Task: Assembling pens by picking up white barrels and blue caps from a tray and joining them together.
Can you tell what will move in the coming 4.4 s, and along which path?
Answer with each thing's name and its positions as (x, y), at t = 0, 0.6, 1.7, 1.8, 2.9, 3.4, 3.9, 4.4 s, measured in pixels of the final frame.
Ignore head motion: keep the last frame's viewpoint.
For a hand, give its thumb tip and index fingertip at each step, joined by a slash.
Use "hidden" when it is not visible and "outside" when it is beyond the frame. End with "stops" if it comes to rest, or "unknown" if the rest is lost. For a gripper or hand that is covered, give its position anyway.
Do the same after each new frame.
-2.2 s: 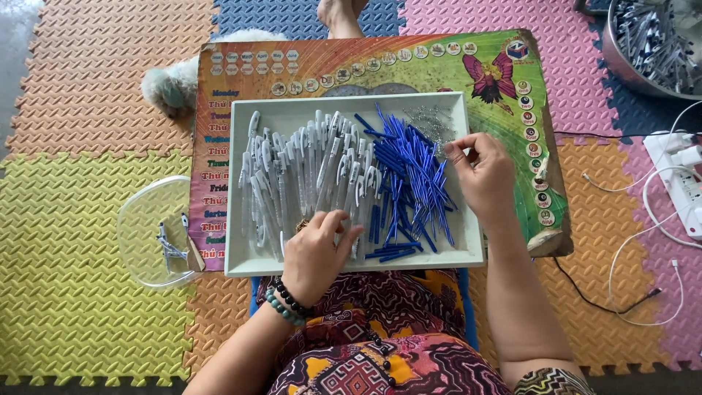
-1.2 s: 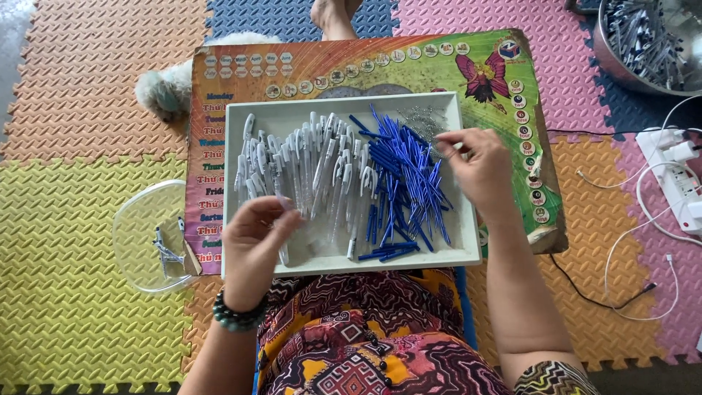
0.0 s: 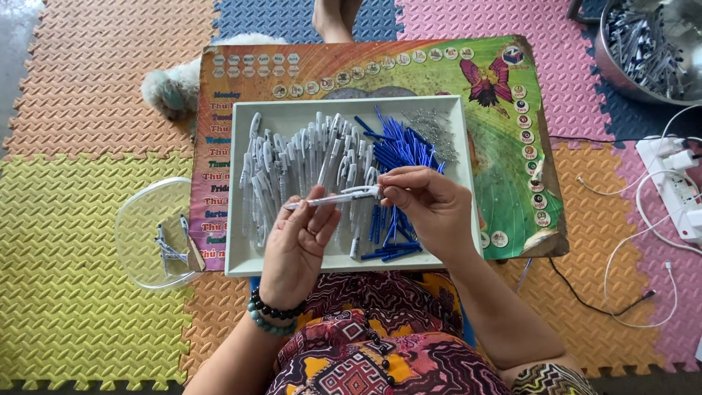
white pen barrel: (335, 199) (375, 196) (334, 190) (339, 191) (366, 212) (347, 210) (357, 207) (359, 206)
left hand: (299, 206)/(297, 201) (338, 223)/(337, 225) (346, 231)/(336, 197) (345, 230)/(338, 196) (358, 240)/(362, 213) (346, 237)/(346, 214) (351, 238)/(353, 212) (358, 234)/(356, 208)
right hand: (387, 190)/(386, 181) (404, 183)/(413, 161) (398, 214)/(394, 176) (401, 211)/(395, 175) (384, 184)/(381, 170) (402, 190)/(401, 179) (404, 194)/(401, 170) (396, 181)/(388, 165)

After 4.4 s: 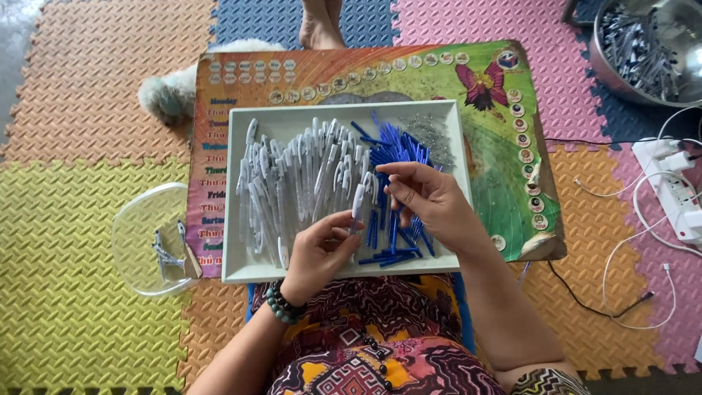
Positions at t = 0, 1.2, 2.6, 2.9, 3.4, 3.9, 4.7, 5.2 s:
white pen barrel: (358, 208) (364, 211) (362, 210) (362, 210) (360, 210) (354, 203) (128, 204) hidden
short blue pen cap: (387, 187) (373, 178) (371, 183) (370, 186) (364, 182) (358, 178) (118, 185) hidden
left hand: (357, 237)/(355, 210) (360, 240)/(361, 211) (358, 237)/(361, 213) (358, 237)/(360, 211) (355, 237)/(358, 214) (352, 237)/(352, 210) (148, 228)/(121, 213) (294, 204)/(287, 188)
right hand: (394, 184)/(386, 168) (378, 169)/(376, 154) (378, 171)/(371, 172) (373, 177)/(369, 178) (369, 184)/(368, 190) (397, 167)/(386, 158) (470, 170)/(465, 157) (429, 180)/(429, 178)

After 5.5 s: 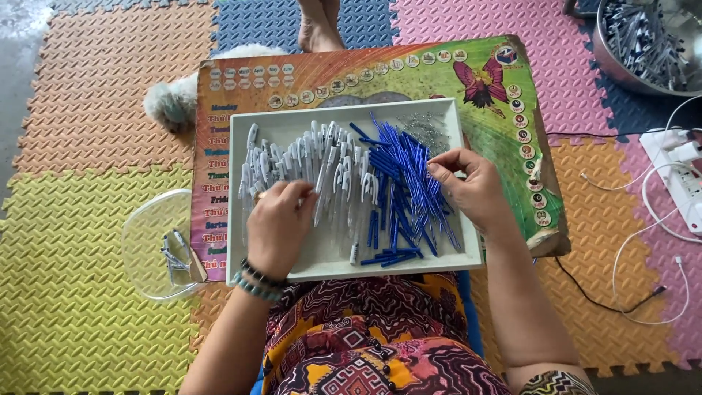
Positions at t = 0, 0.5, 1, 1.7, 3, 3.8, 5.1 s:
white pen barrel: hidden hidden hidden (301, 209) (307, 215) (342, 214) (327, 208)
left hand: (316, 195)/(311, 189) (318, 180)/(316, 171) (318, 186)/(313, 173) (316, 234)/(305, 223) (322, 234)/(314, 225) (346, 238)/(342, 225) (340, 231)/(329, 220)
right hand: (429, 166)/(431, 162) (432, 167)/(431, 165) (445, 156)/(446, 157) (442, 153)/(444, 155) (436, 157)/(439, 158) (442, 153)/(444, 152) (433, 194)/(436, 196)

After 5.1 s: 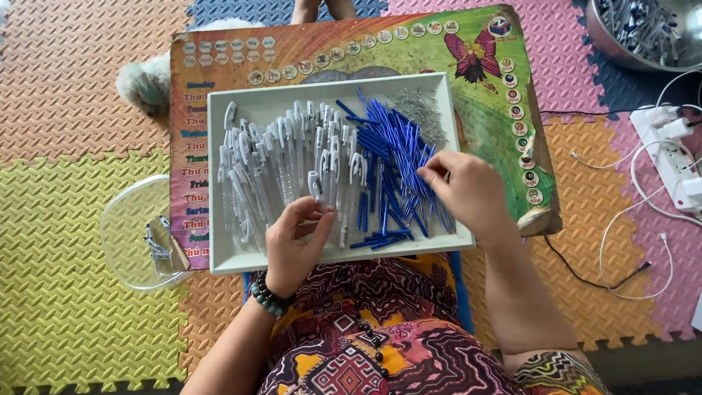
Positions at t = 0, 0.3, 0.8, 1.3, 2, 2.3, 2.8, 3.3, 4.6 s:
white pen barrel: (316, 190) (321, 191) (344, 197) (348, 201) (339, 192) (343, 197) (349, 198) (358, 203) (339, 196)
thin blue ink refill: hidden (416, 191) (383, 137) (362, 153) hidden hidden hidden hidden hidden
short blue pen cap: hidden hidden hidden hidden hidden (407, 194) (374, 181) (374, 182) (339, 166)
left hand: (329, 214)/(318, 202) (330, 215)/(322, 201) (342, 224)/(338, 207) (343, 224)/(341, 207) (339, 219)/(335, 200) (341, 220)/(337, 204) (343, 222)/(341, 205) (346, 226)/(348, 209) (342, 225)/(335, 207)
right hand: (424, 174)/(428, 176) (419, 185)/(424, 182) (396, 117)/(409, 89) (365, 139)/(373, 116) (419, 226)/(424, 216) (405, 202)/(403, 180) (385, 185)/(381, 175) (382, 174)/(382, 171) (341, 158)/(339, 147)

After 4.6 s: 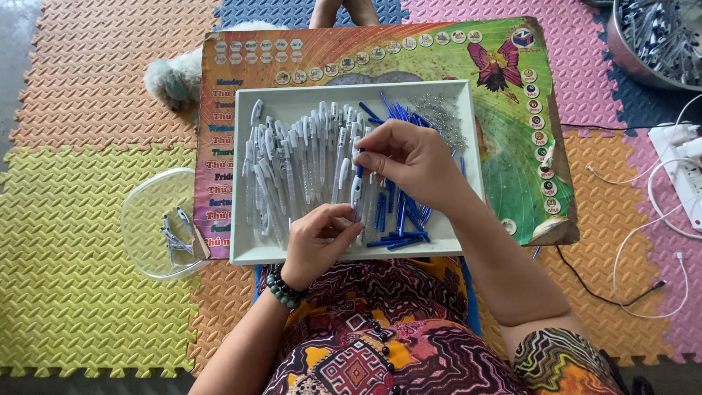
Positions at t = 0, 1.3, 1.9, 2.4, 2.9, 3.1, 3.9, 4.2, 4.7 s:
white pen barrel: (356, 196) (360, 197) (136, 180) hidden hidden hidden hidden hidden hidden
white pen barrel: hidden hidden (285, 214) (285, 214) (291, 212) (294, 211) (304, 207) (304, 214) (360, 182)
short blue pen cap: (360, 166) (366, 173) (123, 159) hidden hidden hidden hidden hidden hidden
small metal spring: hidden hidden hidden hidden hidden hidden (448, 143) (448, 141) (406, 164)
left hand: (358, 225)/(352, 206) (357, 222)/(355, 206) (158, 206)/(143, 190) (204, 201)/(207, 189) (298, 211)/(277, 178) (290, 205)/(279, 181) (309, 214)/(270, 191) (318, 219)/(288, 188) (385, 192)/(382, 170)
right hand: (362, 158)/(361, 148) (367, 170)/(367, 168) (471, 147)/(469, 138) (441, 149)/(443, 144) (454, 127)/(452, 125) (449, 133)/(453, 128) (450, 133)/(458, 133) (454, 127)/(455, 127) (411, 157)/(418, 151)

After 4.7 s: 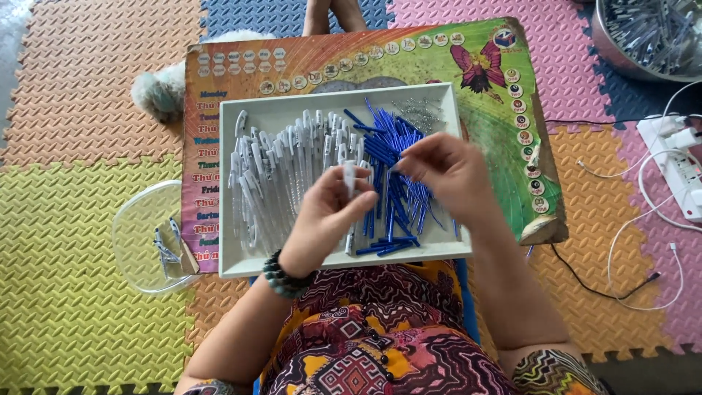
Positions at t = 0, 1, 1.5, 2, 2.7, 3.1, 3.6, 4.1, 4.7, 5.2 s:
white pen barrel: (350, 187) (345, 205) (349, 216) (358, 227) (359, 228) (362, 234) (352, 200) stops
thin blue ink refill: hidden hidden hidden hidden hidden hidden (404, 228) (398, 119) (360, 169) hidden
small metal spring: (394, 168) (378, 199) (371, 189) (370, 194) hidden hidden hidden hidden hidden hidden
left hand: (372, 197)/(370, 174) (367, 202)/(366, 196) (355, 196)/(367, 182) (361, 214)/(377, 205) (354, 218)/(360, 195) (359, 227)/(359, 199) (352, 196)/(349, 168) (353, 203)/(361, 172) (351, 201)/(358, 174) (351, 197)/(354, 157)
right hand: (398, 161)/(405, 154) (420, 148)/(426, 143) (376, 192)/(380, 182) (377, 201)/(381, 190) (409, 192)/(414, 191) (406, 203)/(408, 194) (412, 232)/(414, 230) (393, 126)/(420, 84) (364, 157)/(359, 152) (393, 234)/(390, 227)

